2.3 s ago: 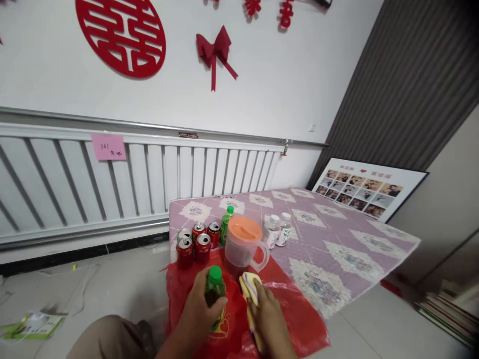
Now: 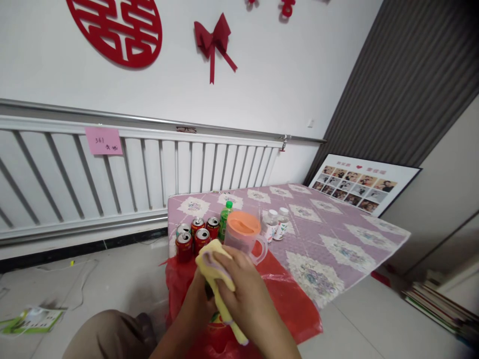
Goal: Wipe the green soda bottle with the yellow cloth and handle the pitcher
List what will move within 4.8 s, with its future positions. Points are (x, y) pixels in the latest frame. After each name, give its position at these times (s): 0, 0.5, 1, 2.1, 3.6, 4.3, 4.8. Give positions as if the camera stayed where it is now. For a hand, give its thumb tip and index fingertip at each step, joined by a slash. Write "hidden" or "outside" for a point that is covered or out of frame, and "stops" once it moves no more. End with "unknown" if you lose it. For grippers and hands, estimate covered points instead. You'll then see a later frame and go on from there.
green plastic bottle: (210, 295) (212, 286) (213, 288) (209, 276) (208, 288) (212, 289) (204, 279)
yellow cloth: (219, 282) (226, 268) (230, 313) (218, 301) (218, 308) (219, 320) (215, 296)
left hand: (222, 289)/(219, 264) (218, 290)/(214, 263) (217, 290)/(213, 264) (213, 280)/(213, 260) (207, 274)/(209, 262) (212, 277)/(208, 259) (218, 280)/(213, 264)
right hand: (224, 277)/(213, 253) (223, 253)/(215, 244) (225, 282)/(219, 273) (223, 294)/(234, 268) (225, 296)/(233, 272) (225, 304)/(229, 277) (222, 290)/(230, 264)

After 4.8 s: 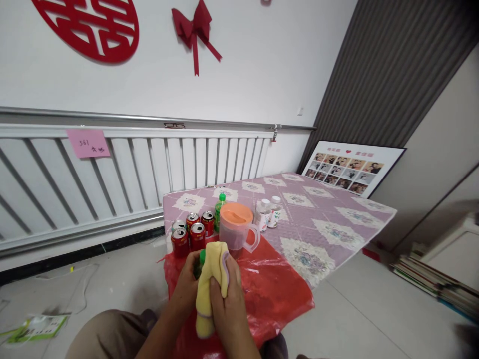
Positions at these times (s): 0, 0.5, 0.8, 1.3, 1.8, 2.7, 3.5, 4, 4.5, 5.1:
green plastic bottle: (199, 269) (208, 275) (205, 276) (205, 273) (199, 267) (201, 268) (199, 271) stops
yellow cloth: (210, 284) (216, 306) (216, 298) (215, 295) (209, 282) (212, 280) (213, 290) (213, 306) (216, 284) (215, 279)
left hand: (213, 269)/(208, 255) (211, 267)/(208, 252) (203, 274)/(204, 250) (203, 271)/(203, 252) (204, 271)/(203, 250) (203, 270)/(202, 250) (205, 272)/(204, 252) (199, 274)/(201, 252) (197, 274)/(204, 251) (205, 271)/(204, 253)
right hand: (217, 278)/(224, 254) (222, 289)/(226, 268) (223, 283)/(228, 262) (220, 282)/(226, 262) (214, 276)/(221, 251) (219, 272)/(223, 249) (220, 282)/(221, 255) (220, 289)/(218, 264) (220, 272)/(217, 250) (221, 270)/(217, 244)

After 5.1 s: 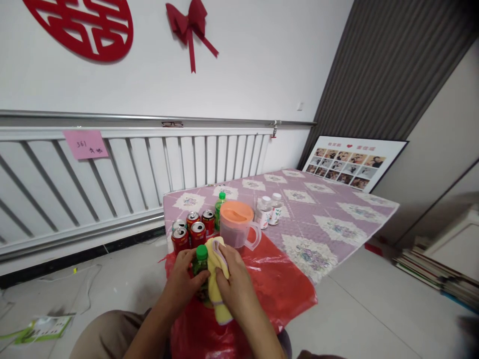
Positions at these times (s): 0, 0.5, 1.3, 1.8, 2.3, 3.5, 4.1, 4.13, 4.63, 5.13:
green plastic bottle: (201, 272) (205, 276) (205, 275) (208, 276) (207, 276) (208, 278) stops
yellow cloth: (216, 278) (222, 302) (218, 297) (220, 304) (222, 280) (227, 305) (227, 307) (227, 307) (229, 279) (230, 309)
left hand: (206, 270)/(204, 252) (202, 275)/(206, 253) (205, 274)/(205, 250) (205, 277)/(209, 252) (210, 276)/(211, 253) (211, 282)/(211, 252) stops
right hand: (222, 268)/(218, 243) (225, 284)/(220, 261) (224, 280)/(222, 256) (225, 282)/(222, 260) (227, 269)/(220, 245) (227, 286)/(218, 262) (227, 286)/(218, 265) (227, 288)/(218, 267) (229, 263)/(218, 245) (227, 283)/(219, 275)

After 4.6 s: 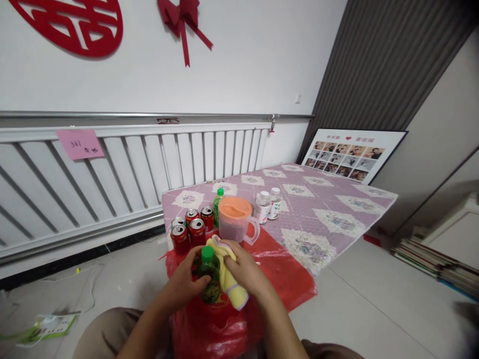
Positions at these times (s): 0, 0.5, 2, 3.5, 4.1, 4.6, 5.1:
green plastic bottle: (210, 275) (210, 275) (209, 279) (218, 261) (286, 207) (285, 215) hidden
yellow cloth: (228, 273) (230, 303) (266, 271) (273, 274) stops
left hand: (207, 277)/(208, 248) (207, 278)/(209, 251) (209, 277)/(205, 254) (232, 256)/(214, 236) (300, 203)/(290, 191) (295, 211)/(288, 200) unknown
right hand: (228, 258)/(216, 241) (226, 277)/(218, 270) (256, 284)/(257, 261) (290, 238)/(283, 241) (308, 238)/(300, 239) (308, 239)/(301, 240) (303, 238)/(296, 239)

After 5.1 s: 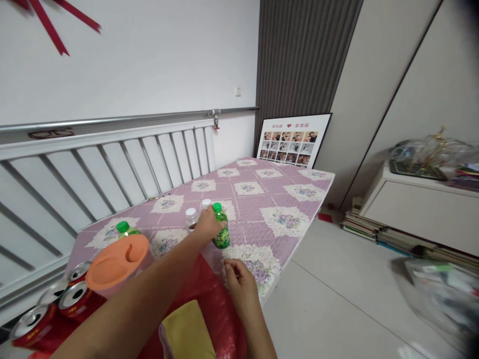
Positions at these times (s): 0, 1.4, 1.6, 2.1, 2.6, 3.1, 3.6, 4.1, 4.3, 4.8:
green plastic bottle: (127, 233) (127, 233) (127, 233) (127, 233) (129, 231) (33, 227) outside outside outside outside
green bottle cap: (123, 226) (123, 226) (123, 226) (123, 226) (122, 222) outside outside outside outside outside

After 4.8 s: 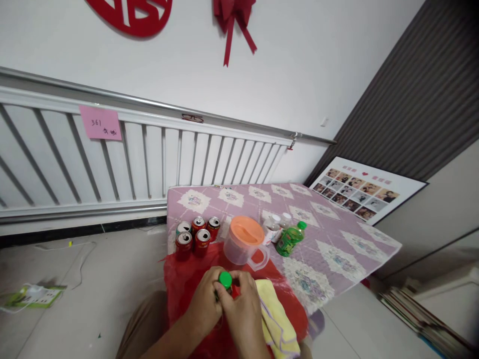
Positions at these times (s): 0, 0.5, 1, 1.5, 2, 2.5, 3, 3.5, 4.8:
green bottle cap: (225, 279) (225, 278) (226, 277) (225, 278) (225, 276) (225, 275) (225, 277) (251, 276) (285, 302)
right hand: (219, 282)/(226, 279) (223, 282)/(228, 264) (226, 283)/(225, 267) (225, 282)/(231, 261) (225, 282)/(231, 261) (225, 282)/(232, 261) (221, 282)/(225, 277) (248, 279)/(246, 270) (279, 298)/(281, 295)

